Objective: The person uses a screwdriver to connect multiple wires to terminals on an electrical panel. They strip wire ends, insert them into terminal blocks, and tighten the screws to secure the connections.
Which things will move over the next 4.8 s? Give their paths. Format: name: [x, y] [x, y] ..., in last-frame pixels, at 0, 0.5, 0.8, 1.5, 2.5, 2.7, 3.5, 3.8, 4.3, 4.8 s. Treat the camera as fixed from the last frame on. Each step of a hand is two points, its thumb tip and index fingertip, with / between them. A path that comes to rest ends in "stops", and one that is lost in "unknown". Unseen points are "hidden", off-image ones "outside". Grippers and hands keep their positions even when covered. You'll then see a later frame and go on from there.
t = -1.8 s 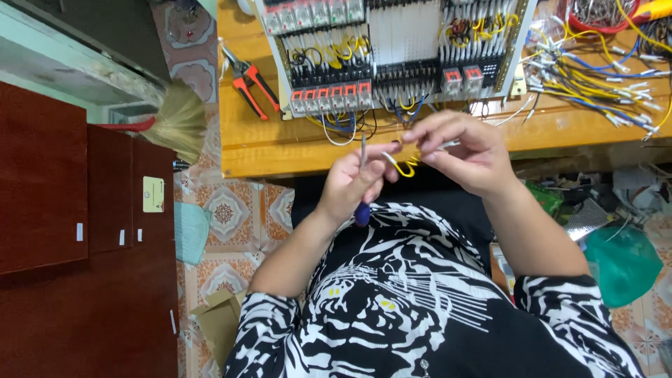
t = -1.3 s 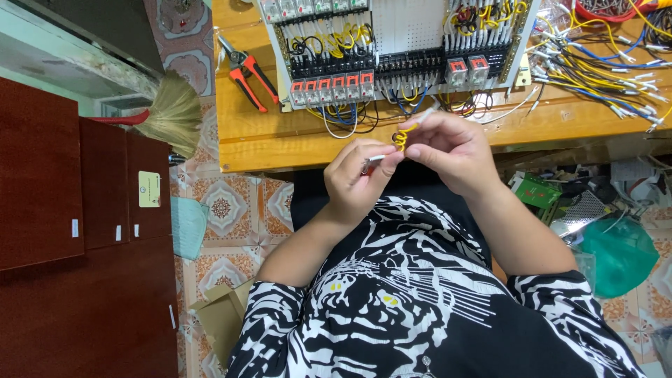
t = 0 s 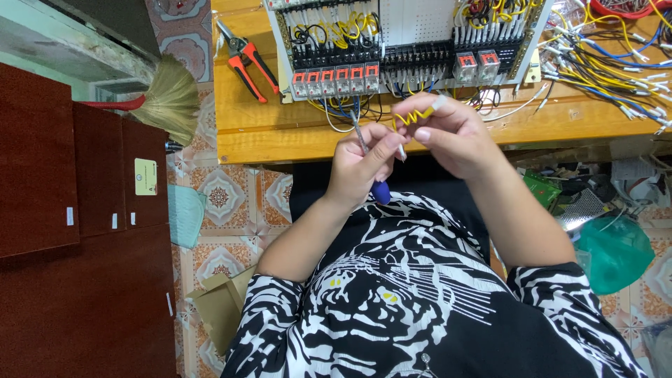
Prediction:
screwdriver with blue and orange handle: [370, 162] [378, 159] [374, 148] [382, 190] [375, 95] stops
coiled yellow wire with white ends: [414, 117] [406, 115] [408, 107] [403, 9] [392, 14] [393, 15] [390, 22] stops
left hand: [396, 135]/[401, 139] [405, 142]/[398, 148] [396, 128]/[398, 129] [381, 206]/[385, 163] [386, 118]/[374, 120] [389, 113]/[380, 118] [394, 120]/[393, 123] [393, 121]/[390, 122] stops
right hand: [416, 132]/[400, 112] [398, 134]/[404, 129] [401, 130]/[404, 123] [394, 38]/[393, 33] [394, 34]/[387, 29] [395, 33]/[388, 29] [391, 34]/[389, 33] stops

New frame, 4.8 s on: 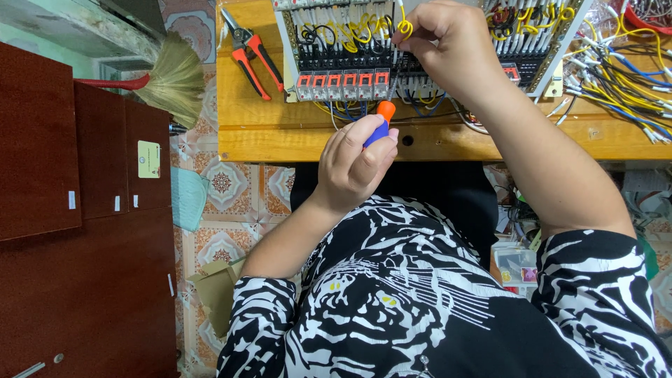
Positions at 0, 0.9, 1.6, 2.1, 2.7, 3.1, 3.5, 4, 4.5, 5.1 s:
left hand: [394, 135]/[391, 138] [397, 133]/[395, 137] [405, 138]/[385, 119] [395, 144]/[390, 123] [423, 143]/[392, 104] [405, 132]/[411, 111] [388, 127]/[430, 115] [398, 133]/[423, 131] [397, 131]/[412, 119] [388, 132]/[410, 116]
right hand: [399, 40]/[401, 40] [400, 42]/[399, 37] [399, 40]/[397, 38] [398, 40]/[397, 39] [408, 44]/[399, 46] stops

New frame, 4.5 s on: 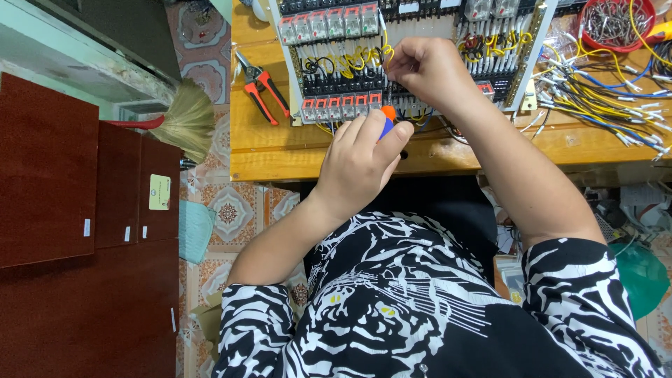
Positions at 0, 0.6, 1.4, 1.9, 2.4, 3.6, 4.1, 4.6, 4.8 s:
screwdriver with blue and orange handle: [387, 113] [388, 112] [389, 113] [392, 117] [395, 127] [367, 43] [385, 25] [391, 22] [394, 28]
left hand: [394, 139]/[406, 125] [386, 141]/[404, 123] [392, 139]/[406, 123] [395, 134]/[407, 124] [407, 139]/[412, 136] [368, 73]/[362, 72] [385, 51]/[389, 45] [390, 50]/[408, 25] [390, 58]/[412, 33]
right hand: [404, 74]/[390, 70] [403, 71]/[389, 69] [404, 72]/[397, 67] outside/[441, 372] unknown

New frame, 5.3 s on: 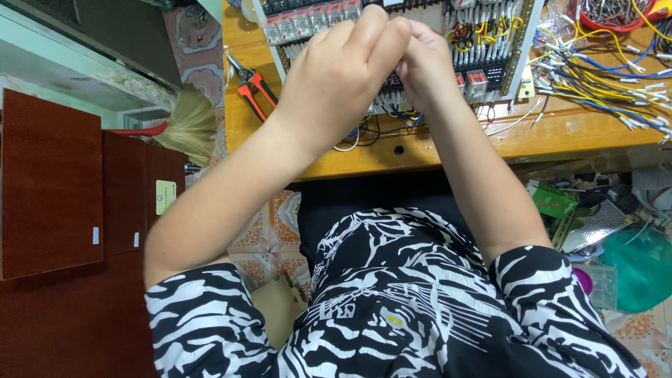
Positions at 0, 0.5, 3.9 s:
left hand: [384, 43]/[393, 30] [397, 40]/[385, 1] unknown
right hand: [387, 32]/[387, 29] [383, 46]/[383, 37] [371, 28]/[378, 51]

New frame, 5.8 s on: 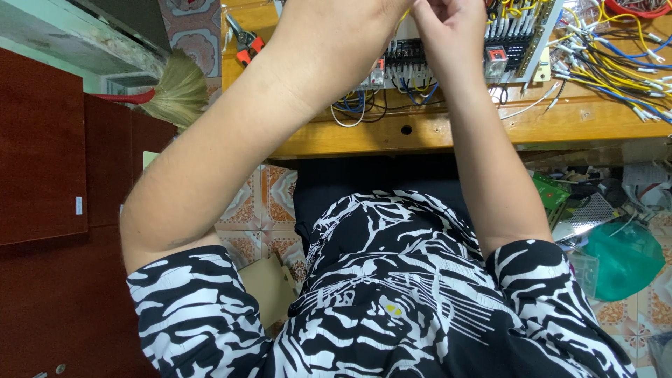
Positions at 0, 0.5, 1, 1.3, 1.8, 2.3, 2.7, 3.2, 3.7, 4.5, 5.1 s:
screwdriver with blue and orange handle: hidden hidden hidden [385, 77] [395, 84] [395, 84] outside outside outside outside outside
right hand: outside [399, 47]/[395, 29] [412, 68]/[408, 42] [418, 66]/[411, 44] [420, 64]/[412, 42] [418, 64]/[411, 42] [414, 66]/[411, 42] [415, 67]/[410, 42] [414, 69]/[410, 42] [417, 67]/[412, 42] [417, 74]/[410, 39]

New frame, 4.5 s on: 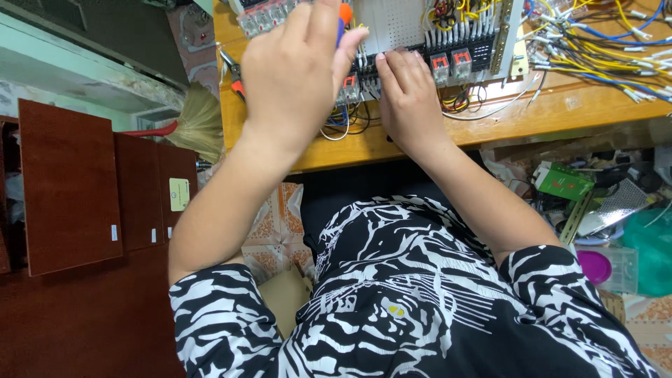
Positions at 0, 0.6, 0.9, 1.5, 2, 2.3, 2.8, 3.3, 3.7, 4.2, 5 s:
screwdriver with blue and orange handle: [344, 14] [345, 7] hidden hidden hidden [358, 15] [278, 141] [379, 200] [377, 202] [382, 172] [360, 187]
black wire with white ends: hidden hidden hidden hidden hidden hidden hidden hidden hidden [564, 72] [402, 169]
left hand: [360, 30]/[333, 8] [374, 30]/outside [359, 26]/outside [369, 26]/outside [381, 14]/outside [389, 15]/outside [306, 158]/[303, 137] [382, 192]/[397, 195] [384, 188]/[397, 175] [389, 164]/[402, 174] [413, 182]/[398, 189]
right hand: [389, 80]/[379, 58] [390, 87]/[377, 56] [388, 89]/[376, 58] [373, 87]/[379, 38] [348, 96]/[346, 47] [371, 124]/[362, 91] [614, 53]/[620, 38] [612, 48]/[609, 37] [626, 20]/[629, 14] [567, 73]/[575, 67] [408, 167]/[415, 165]

